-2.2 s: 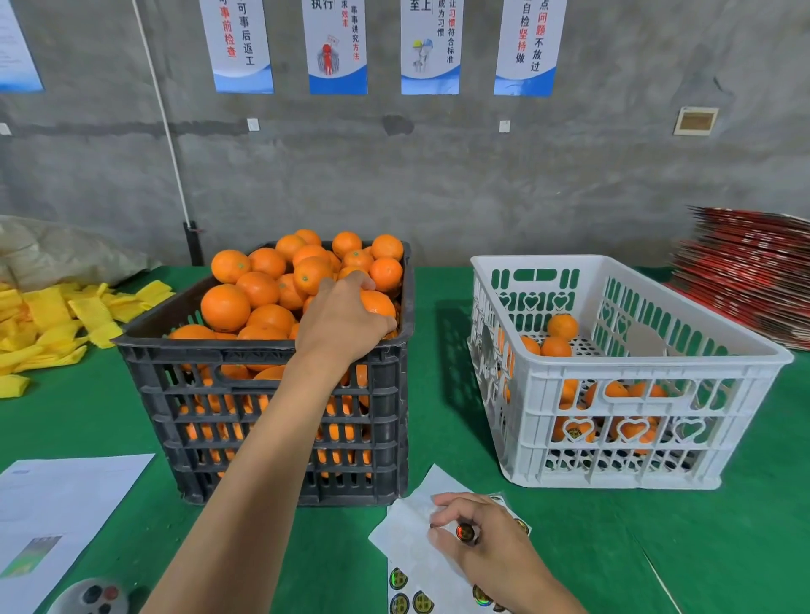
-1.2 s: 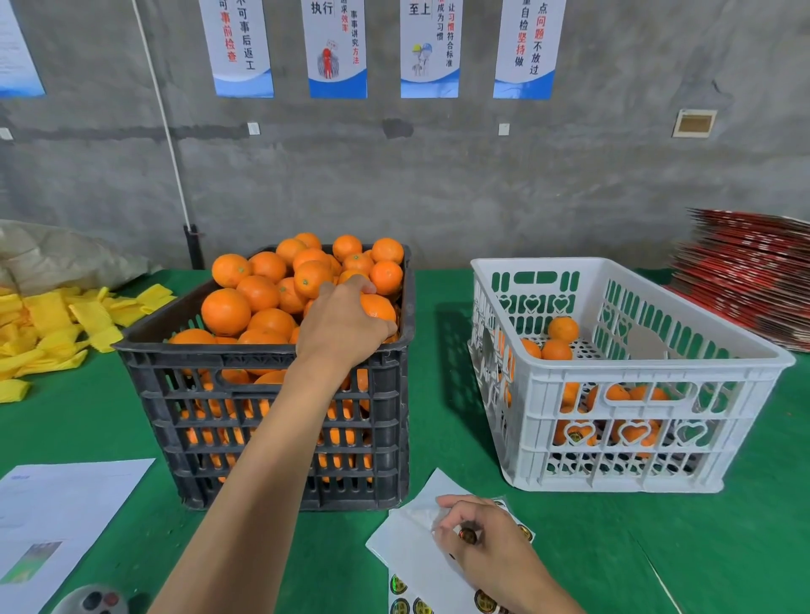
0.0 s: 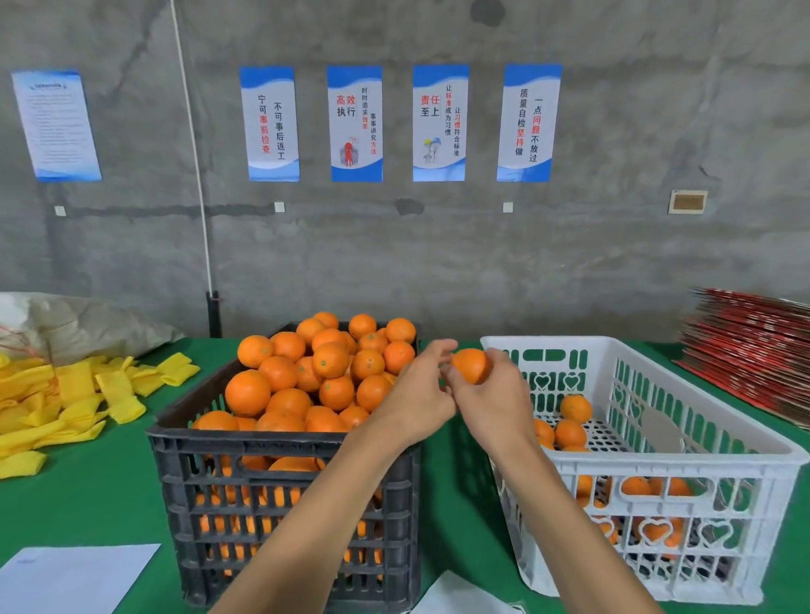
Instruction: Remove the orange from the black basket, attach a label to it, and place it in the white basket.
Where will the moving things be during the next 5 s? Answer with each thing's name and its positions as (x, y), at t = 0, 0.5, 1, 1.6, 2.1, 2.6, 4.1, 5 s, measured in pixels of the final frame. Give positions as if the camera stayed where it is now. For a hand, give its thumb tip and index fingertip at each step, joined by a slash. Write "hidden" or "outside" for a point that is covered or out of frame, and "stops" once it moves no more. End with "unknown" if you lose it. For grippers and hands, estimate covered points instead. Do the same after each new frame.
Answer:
mostly used sticker sheet: (458, 599) (458, 599) (458, 599) (458, 599) outside outside outside outside
left hand: (449, 393)/(454, 344) (312, 405)/(308, 395) (326, 425)/(302, 398) (404, 417)/(378, 390) (400, 414)/(371, 387) stops
right hand: (448, 365)/(469, 365) (490, 403)/(525, 375) (440, 481)/(439, 448) outside outside outside outside outside

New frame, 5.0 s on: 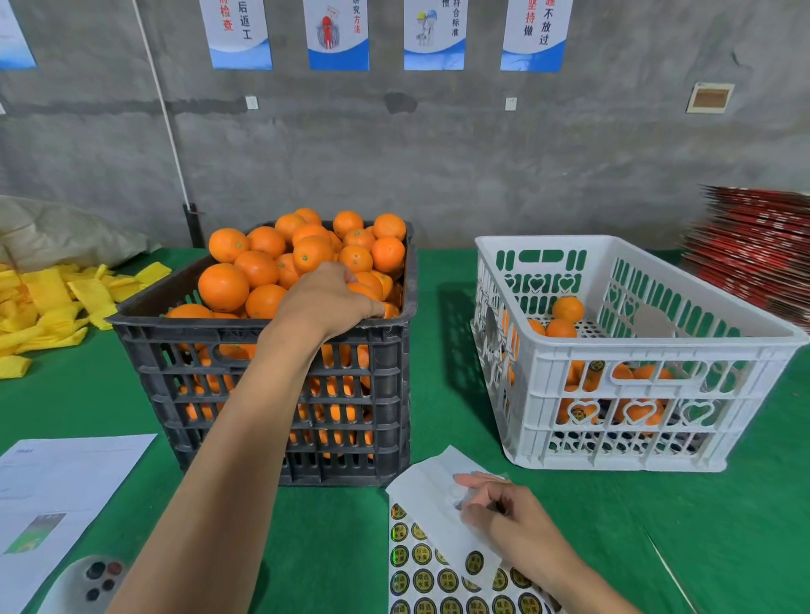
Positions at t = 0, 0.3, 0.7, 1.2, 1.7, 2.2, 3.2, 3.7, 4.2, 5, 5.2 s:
orange: (362, 295) (363, 294) (362, 294) (368, 290) (382, 253) (505, 249) hidden hidden hidden hidden hidden
mostly used sticker sheet: (449, 509) (469, 505) (458, 505) (460, 486) (460, 486) (460, 486) (450, 514) (450, 517) (454, 520) (453, 514) (450, 520)
left hand: (384, 306)/(353, 277) (387, 306)/(353, 277) (386, 305)/(353, 276) (396, 300)/(358, 271) (402, 218)/(382, 236) (363, 293)/(353, 311) (396, 306)/(380, 291) stops
right hand: (467, 516)/(470, 528) (470, 508)/(467, 522) (470, 516)/(466, 523) (482, 440)/(481, 452) (410, 226)/(404, 223) (494, 270)/(527, 219) (467, 527)/(470, 487) (463, 526)/(467, 491) (471, 515)/(469, 503) (481, 502)/(477, 509) (469, 523)/(469, 503)

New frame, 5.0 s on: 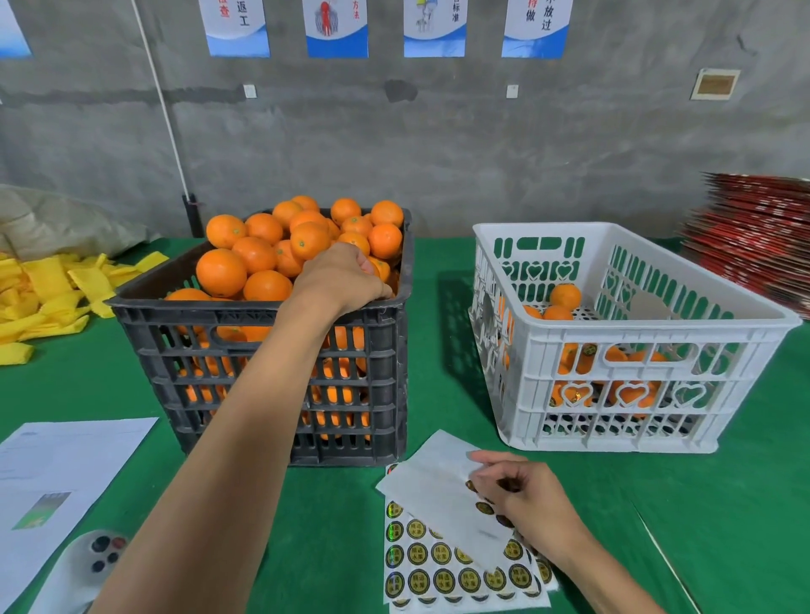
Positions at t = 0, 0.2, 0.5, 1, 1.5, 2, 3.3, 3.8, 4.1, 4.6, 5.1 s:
orange: hidden hidden hidden hidden hidden hidden hidden hidden hidden (409, 256) (456, 431)
mostly used sticker sheet: (448, 494) (445, 500) (446, 501) (440, 484) (446, 476) (446, 476) (446, 476) (446, 476) (446, 476) (446, 476) (458, 514)
left hand: (387, 289)/(372, 276) (386, 288)/(373, 276) (385, 288)/(372, 276) (383, 286)/(372, 278) (381, 284)/(375, 277) (380, 287)/(375, 275) (418, 215)/(407, 213) (362, 311)/(357, 312) unknown
right hand: (475, 481)/(471, 488) (462, 500)/(463, 482) (465, 498)/(460, 476) (474, 482)/(460, 469) (499, 596)/(490, 558) (506, 604)/(491, 582) (395, 253)/(420, 239) (526, 261)/(534, 240) (491, 277)/(480, 268) (475, 366)/(464, 359) (468, 477)/(470, 484)

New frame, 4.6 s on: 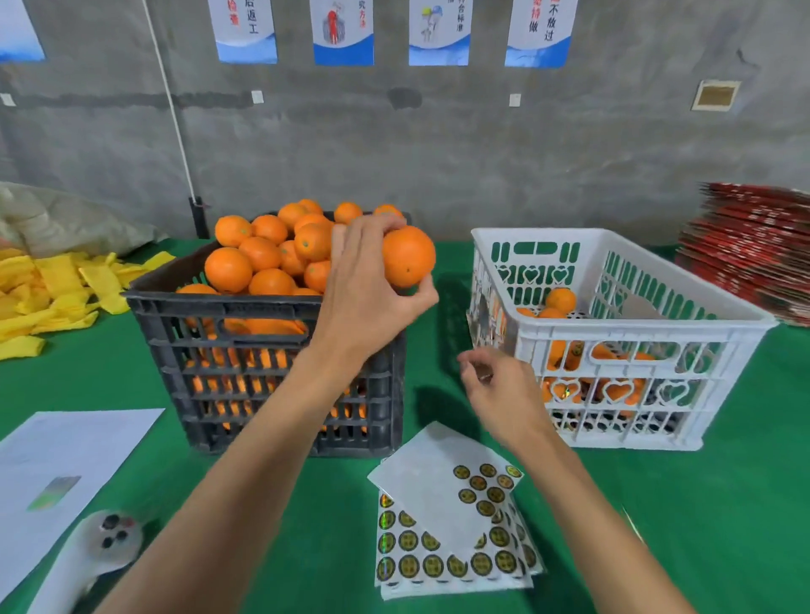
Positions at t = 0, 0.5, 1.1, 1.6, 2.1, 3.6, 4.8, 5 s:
orange: (406, 256) (449, 424) (433, 436) (432, 435) (457, 349) hidden hidden hidden
mostly used sticker sheet: (443, 481) (452, 506) (449, 509) (450, 507) (449, 455) (449, 455) (446, 468) (441, 445)
left hand: (424, 277)/(399, 226) (456, 449)/(454, 396) (447, 458)/(429, 408) (446, 458)/(429, 407) (464, 373)/(453, 320) (344, 246)/(327, 216) (402, 269)/(358, 247) (400, 269)/(358, 262)
right hand: (468, 362)/(459, 355) (461, 468)/(463, 475) (442, 481)/(446, 461) (454, 464)/(457, 483) (479, 332)/(467, 331) (460, 371)/(455, 357) (460, 462)/(476, 437) (450, 433)/(461, 394)

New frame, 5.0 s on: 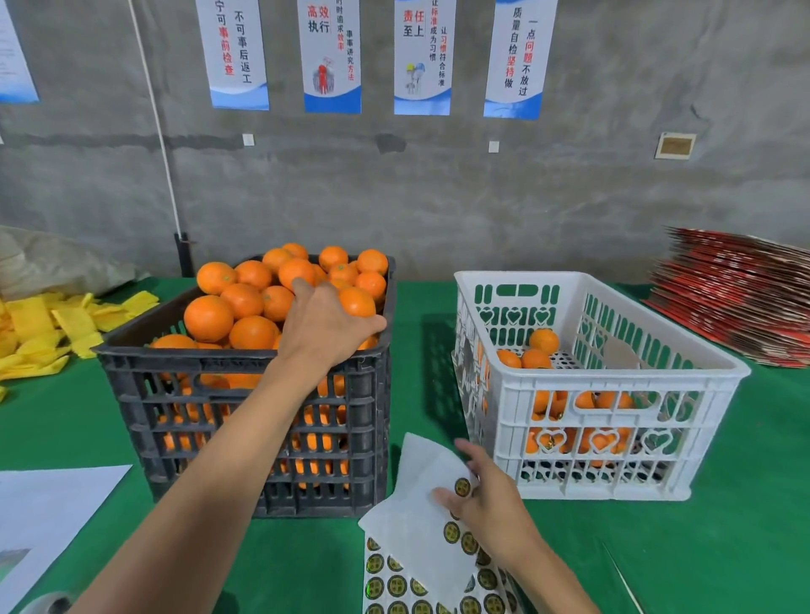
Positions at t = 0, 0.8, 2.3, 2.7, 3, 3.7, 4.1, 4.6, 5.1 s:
mostly used sticker sheet: (424, 513) (418, 438) (422, 421) (437, 425) (435, 432) stops
right hand: (435, 489)/(446, 446) (455, 450)/(453, 414) (449, 447)/(466, 442) (447, 463)/(460, 460) (434, 480)/(455, 463) (402, 473)/(417, 453) (401, 474)/(417, 475) (411, 481)/(413, 477) (413, 485)/(412, 479)

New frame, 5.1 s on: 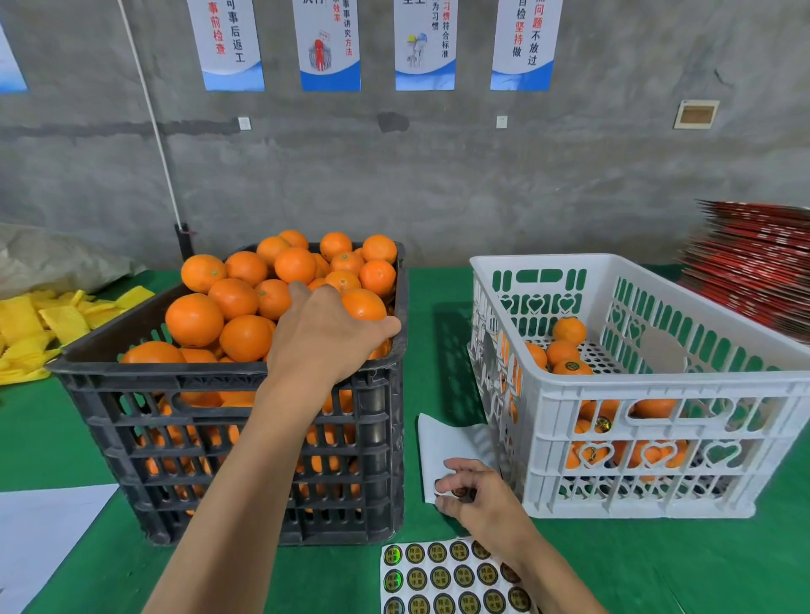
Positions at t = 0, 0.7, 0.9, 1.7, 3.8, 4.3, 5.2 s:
left hand: (395, 319)/(345, 324) (396, 317)/(347, 324) (396, 318)/(347, 324) (396, 319)/(345, 320) (330, 356)/(304, 336) (378, 359)/(339, 334) (381, 358)/(342, 332)
right hand: (433, 502)/(433, 495) (426, 494)/(436, 492) (429, 497)/(435, 494) (449, 479)/(451, 487) (410, 487)/(429, 466) (416, 487)/(429, 461) (421, 491)/(430, 481)

